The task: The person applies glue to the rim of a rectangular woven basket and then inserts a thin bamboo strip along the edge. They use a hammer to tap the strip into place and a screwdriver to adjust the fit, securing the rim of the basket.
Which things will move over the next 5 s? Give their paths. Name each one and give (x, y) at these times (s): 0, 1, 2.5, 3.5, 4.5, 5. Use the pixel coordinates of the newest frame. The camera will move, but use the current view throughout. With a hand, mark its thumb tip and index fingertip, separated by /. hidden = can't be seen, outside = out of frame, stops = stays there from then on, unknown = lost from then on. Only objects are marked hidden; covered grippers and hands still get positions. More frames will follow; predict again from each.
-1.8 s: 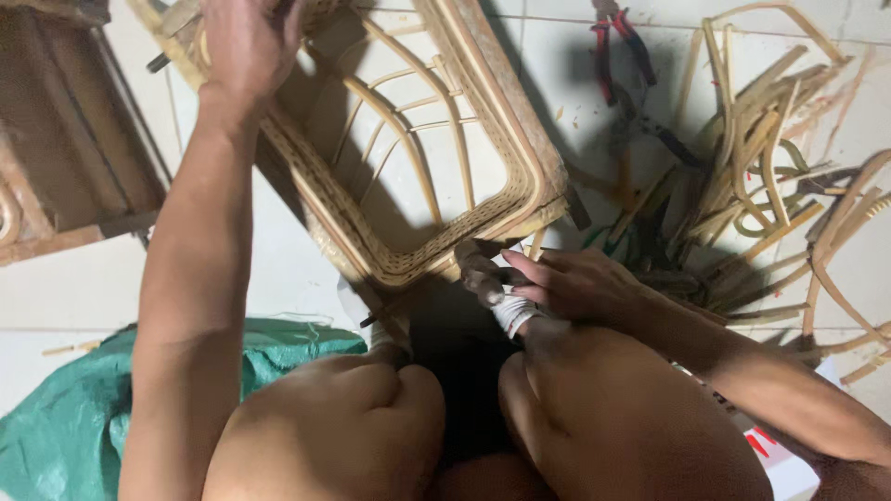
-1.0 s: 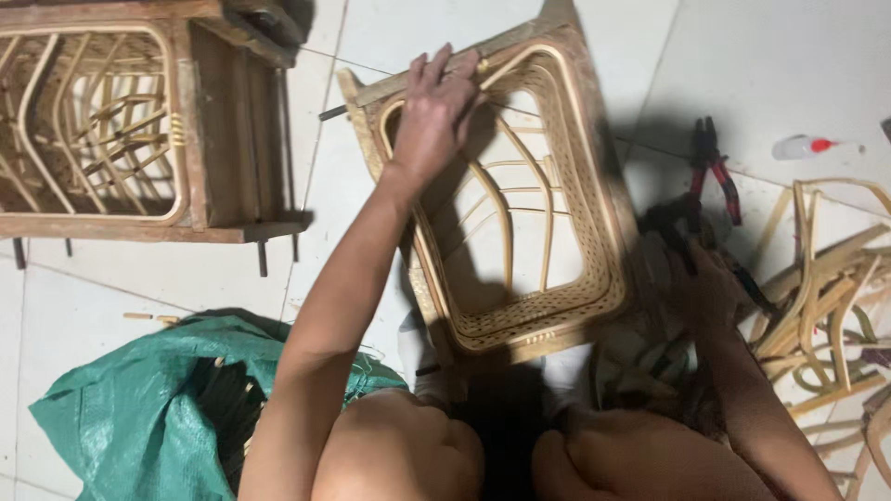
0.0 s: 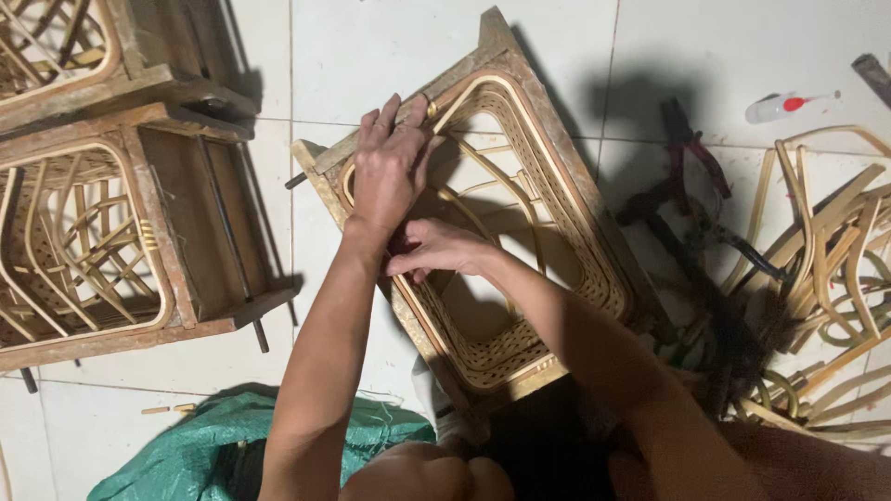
rectangular woven basket in wooden mold: (480, 230) (488, 232) (511, 238) (475, 227) (473, 211) (480, 213)
left hand: (436, 142)/(423, 140) (433, 137)/(428, 132) (449, 140)/(435, 108) (410, 132)/(412, 112) (408, 119)/(408, 98) (403, 116)/(407, 106)
right hand: (387, 269)/(398, 256) (400, 261)/(408, 256) (578, 161)/(538, 155) (482, 154)/(454, 153) (839, 171)/(844, 152) unknown

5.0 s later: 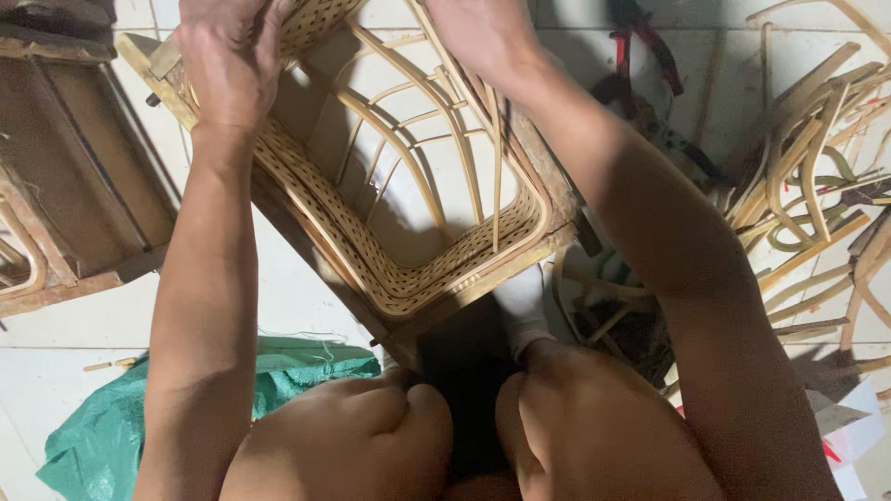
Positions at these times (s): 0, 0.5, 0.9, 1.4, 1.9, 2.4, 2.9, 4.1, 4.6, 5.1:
rectangular woven basket in wooden mold: (390, 139) (385, 145) (406, 151) (412, 145) (435, 149) (341, 156) (390, 172) (439, 150) (449, 146) (440, 146)
ball-peen hammer: (647, 132) (647, 132) (647, 132) (647, 132) (647, 132) (647, 132) (697, 149) (330, 355) (128, 186) (99, 246)
curved bamboo strip: hidden hidden (470, 109) (477, 121) (377, 90) stops
left hand: (271, 11)/outside (273, 1)/outside (311, 23)/outside (300, 35)/outside (306, 67)/(240, 59) (245, 189)/(199, 207) (270, 229)/(231, 248) (299, 237)/(255, 227) (277, 170)/(237, 168) (282, 192)/(233, 194)

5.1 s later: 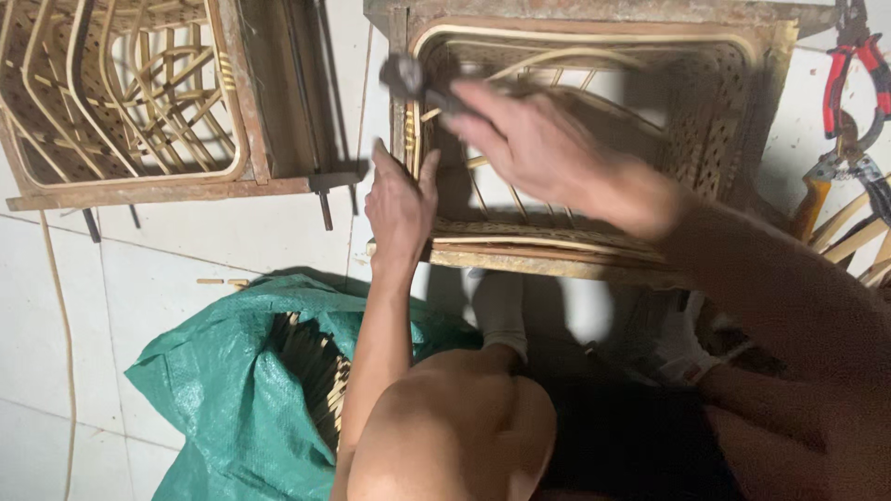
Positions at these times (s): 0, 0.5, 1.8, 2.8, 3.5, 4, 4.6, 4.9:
rectangular woven basket in wooden mold: (585, 139) (583, 136) (522, 143) (514, 127) (559, 155) (559, 155) (498, 124) (477, 134)
ball-peen hammer: (443, 100) (458, 143) outside outside (789, 171) (785, 158) (800, 193) (836, 194)
curved bamboo strip: (571, 53) (571, 53) (571, 53) (571, 53) (563, 62) (538, 62) stops
left hand: (431, 147)/(386, 139) (434, 155)/(395, 154) (554, 287)/(558, 221) (530, 268)/(536, 223) (593, 104)/(606, 57) (521, 131)/(521, 98) (390, 171)/(358, 176) (366, 187)/(350, 185)
right hand: (460, 116)/(454, 106) (474, 163)/(461, 144) (806, 219)/(795, 187) (798, 66)/(774, 67) (755, 183)/(778, 162) (751, 175)/(773, 157) (742, 202)/(768, 183) (779, 186)/(790, 177)

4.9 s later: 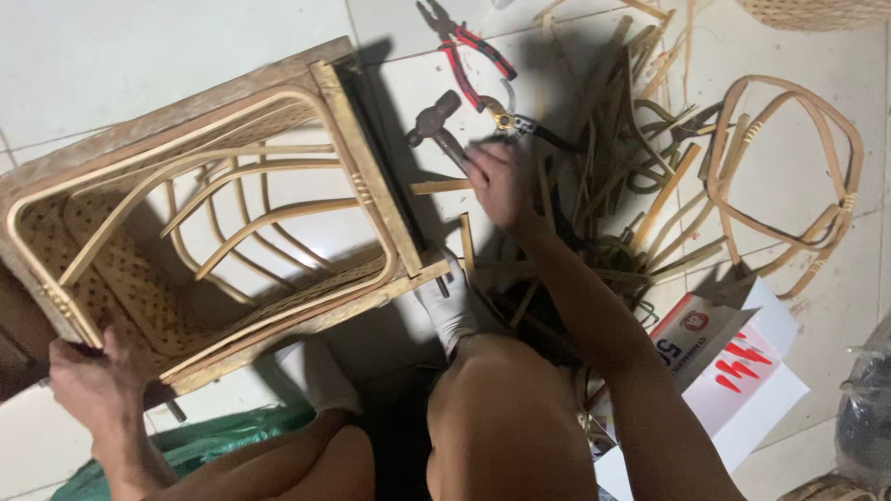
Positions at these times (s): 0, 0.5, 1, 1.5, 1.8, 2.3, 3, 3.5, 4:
rectangular woven basket in wooden mold: (209, 230) (212, 220) (223, 226) (217, 229) (205, 221) (187, 233) (197, 214) (206, 220) (236, 247)
ball-peen hammer: (466, 164) (472, 192) stops
curved bamboo strip: hidden hidden (648, 129) (200, 160) (207, 205) (197, 230) (244, 210) (231, 211) (233, 214)
left hand: (111, 338)/(91, 346) (117, 320)/(101, 328) (107, 307)/(78, 314) (97, 311)/(65, 319) (87, 304)/(62, 299) (82, 311)/(38, 309) (100, 323)/(52, 301) (96, 321)/(17, 323) (149, 328)/(108, 337)
right hand: (475, 157)/(479, 145) (538, 68)/(551, 74) outside outside (20, 234)/outside (57, 301)/(22, 307) (105, 289)/(96, 290) (123, 288)/(105, 265) (408, 269)/(406, 228)

